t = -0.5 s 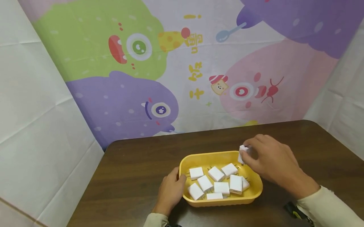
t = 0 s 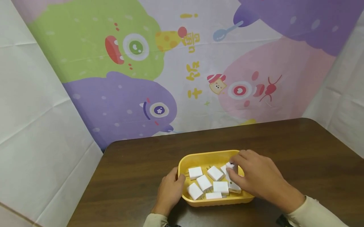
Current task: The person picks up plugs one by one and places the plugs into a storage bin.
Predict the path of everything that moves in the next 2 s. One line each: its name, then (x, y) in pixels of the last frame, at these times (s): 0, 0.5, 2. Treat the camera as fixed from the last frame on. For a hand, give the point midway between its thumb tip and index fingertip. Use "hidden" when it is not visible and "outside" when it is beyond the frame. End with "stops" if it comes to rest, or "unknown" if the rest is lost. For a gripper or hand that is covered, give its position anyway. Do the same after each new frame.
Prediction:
white plug adapter: (231, 171) (231, 178) (219, 182)
right hand: (226, 166) (223, 173) (239, 167)

